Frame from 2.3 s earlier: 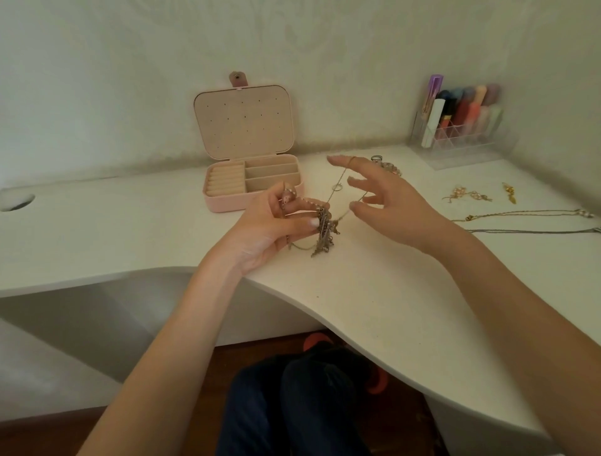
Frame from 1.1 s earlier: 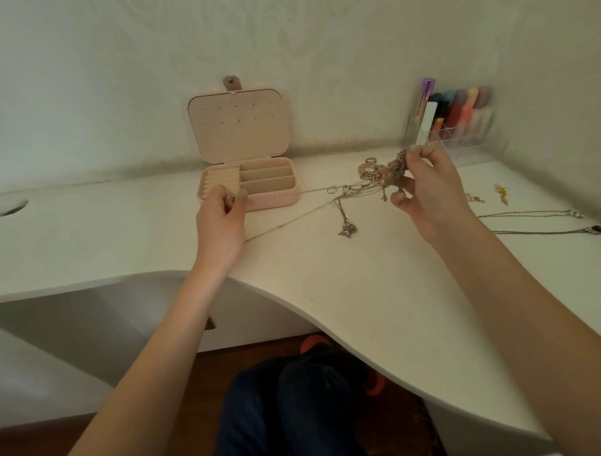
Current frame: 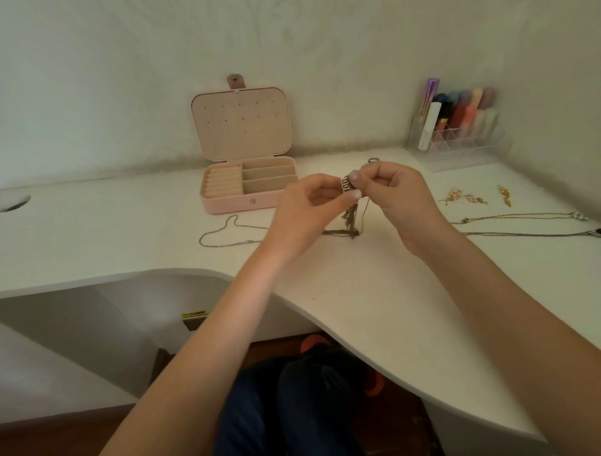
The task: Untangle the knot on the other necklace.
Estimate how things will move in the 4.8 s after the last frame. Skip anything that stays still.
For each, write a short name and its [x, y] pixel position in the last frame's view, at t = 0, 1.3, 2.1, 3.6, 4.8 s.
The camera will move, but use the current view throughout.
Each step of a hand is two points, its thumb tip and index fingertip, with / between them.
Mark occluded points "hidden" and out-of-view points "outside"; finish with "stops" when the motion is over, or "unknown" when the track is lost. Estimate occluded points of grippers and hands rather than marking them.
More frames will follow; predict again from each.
tangled bunch of silver necklaces: [350, 214] [345, 215] [337, 214] [343, 223] [353, 224]
left hand: [355, 196]/[349, 191] [329, 206]/[332, 205] [323, 175]/[326, 183] [347, 201]/[340, 187] [345, 212]/[350, 194]
right hand: [347, 174]/[349, 182] [393, 149]/[388, 154] [376, 149]/[376, 151] [345, 185]/[338, 202] [353, 201]/[363, 208]

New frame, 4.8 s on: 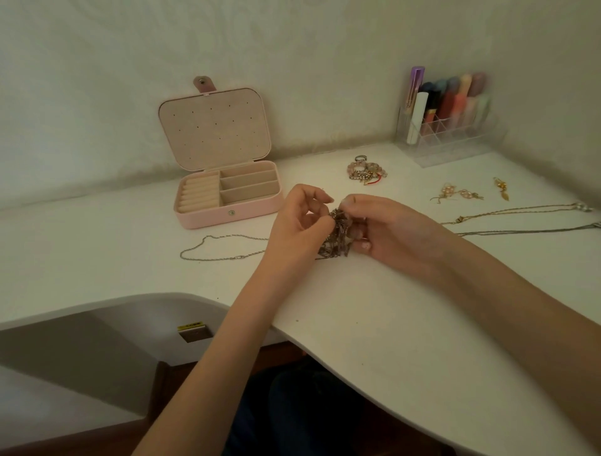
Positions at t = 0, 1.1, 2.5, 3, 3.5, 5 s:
tangled bunch of silver necklaces: [337, 233] [336, 230] [330, 232] [319, 229] [326, 228] [341, 224]
left hand: [327, 220]/[332, 201] [322, 201]/[324, 204] [299, 185]/[305, 196] [306, 183]/[306, 196] [326, 203]/[319, 178] [335, 211]/[341, 202]
right hand: [335, 209]/[346, 216] [343, 204]/[338, 205] [354, 188]/[373, 209] [338, 208]/[339, 217] [337, 207]/[342, 202] [354, 186]/[351, 201]

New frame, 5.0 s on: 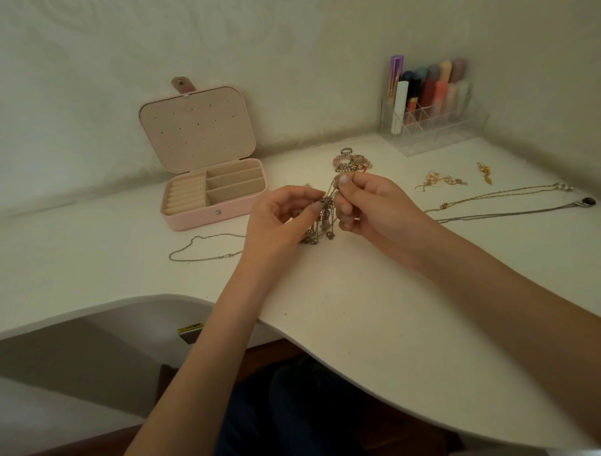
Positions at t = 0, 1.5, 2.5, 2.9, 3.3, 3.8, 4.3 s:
tangled bunch of silver necklaces: [325, 217] [314, 215] [317, 220] [314, 224] [313, 222] [309, 224] [311, 218]
left hand: [319, 204]/[323, 195] [315, 212]/[311, 186] [312, 203]/[315, 201] [313, 214]/[318, 199] [311, 208]/[317, 205] [301, 191]/[302, 204] [295, 187]/[298, 196]
right hand: [335, 178]/[333, 193] [327, 190]/[334, 194] [336, 183]/[330, 193] [333, 186]/[332, 192] [367, 159]/[360, 164] [352, 176]/[353, 180] [334, 190]/[338, 198]

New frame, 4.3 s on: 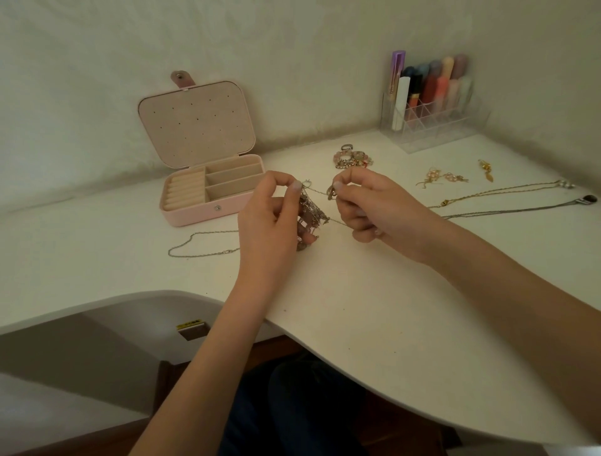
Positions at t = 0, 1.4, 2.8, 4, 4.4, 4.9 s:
tangled bunch of silver necklaces: [311, 214] [320, 211] [323, 223] [319, 215] [309, 221] [314, 223]
left hand: [296, 182]/[298, 192] [310, 211]/[321, 197] [319, 214]/[322, 194] [309, 192]/[305, 209] [294, 178]/[296, 189] [283, 175]/[287, 187]
right hand: [334, 186]/[338, 194] [322, 197]/[319, 201] [325, 197]/[324, 201] [330, 172]/[333, 199] [319, 187]/[310, 201] [319, 181]/[328, 198]

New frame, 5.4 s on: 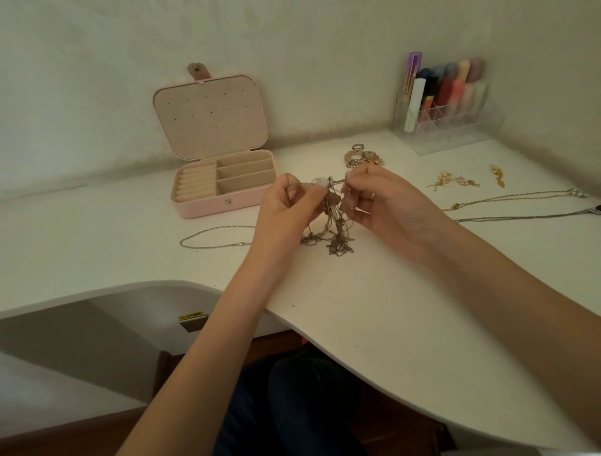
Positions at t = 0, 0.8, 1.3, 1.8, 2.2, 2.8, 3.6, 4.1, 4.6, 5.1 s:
tangled bunch of silver necklaces: [335, 221] [335, 220] [329, 216] [320, 219] [312, 220] [302, 210] [286, 202] [310, 209] [307, 208] [313, 206]
left hand: [320, 181]/[299, 196] [327, 190]/[294, 192] [323, 202]/[308, 189] [311, 196]/[299, 184] [299, 184]/[299, 178] [284, 170]/[274, 167] [256, 158]/[242, 158] [302, 155]/[290, 158] [300, 157]/[288, 161] [295, 174]/[289, 169]
right hand: [341, 176]/[352, 183] [347, 195]/[321, 184] [341, 202]/[324, 184] [354, 185]/[350, 182] [346, 195]/[341, 185] [321, 215]/[325, 215] [337, 213]/[346, 218] [319, 207]/[317, 209] [308, 212]/[308, 212] [334, 184]/[342, 187]

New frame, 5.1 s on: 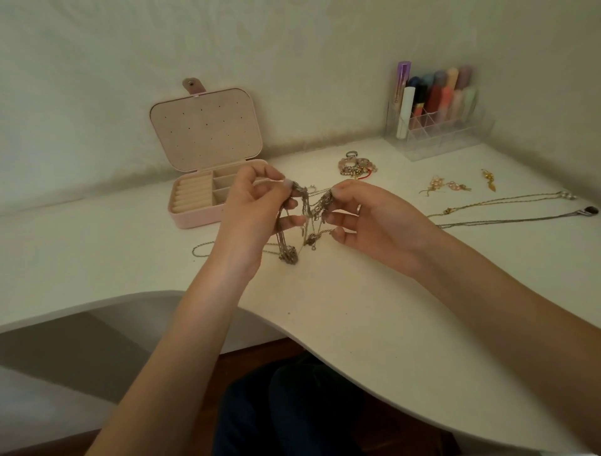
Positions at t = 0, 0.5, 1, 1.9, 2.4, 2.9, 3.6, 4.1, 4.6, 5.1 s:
tangled bunch of silver necklaces: [306, 214] [316, 228] [311, 226] [319, 231] [314, 226] [317, 234] [323, 236] [321, 234] [301, 220] [304, 226]
left hand: [288, 184]/[282, 180] [321, 204]/[318, 211] [302, 202]/[311, 217] [309, 196]/[309, 211] [298, 193]/[300, 211] [305, 194]/[310, 209] [324, 201]/[321, 208] [308, 194]/[312, 204] [242, 188]/[256, 189] [246, 180]/[259, 187]
right hand: [327, 193]/[333, 196] [322, 199]/[316, 206] [342, 186]/[337, 199] [323, 205]/[327, 212] [358, 171]/[349, 177] [312, 202]/[316, 207] [333, 184]/[337, 198] [334, 187]/[341, 201] [359, 164]/[349, 181] [377, 154]/[373, 173]

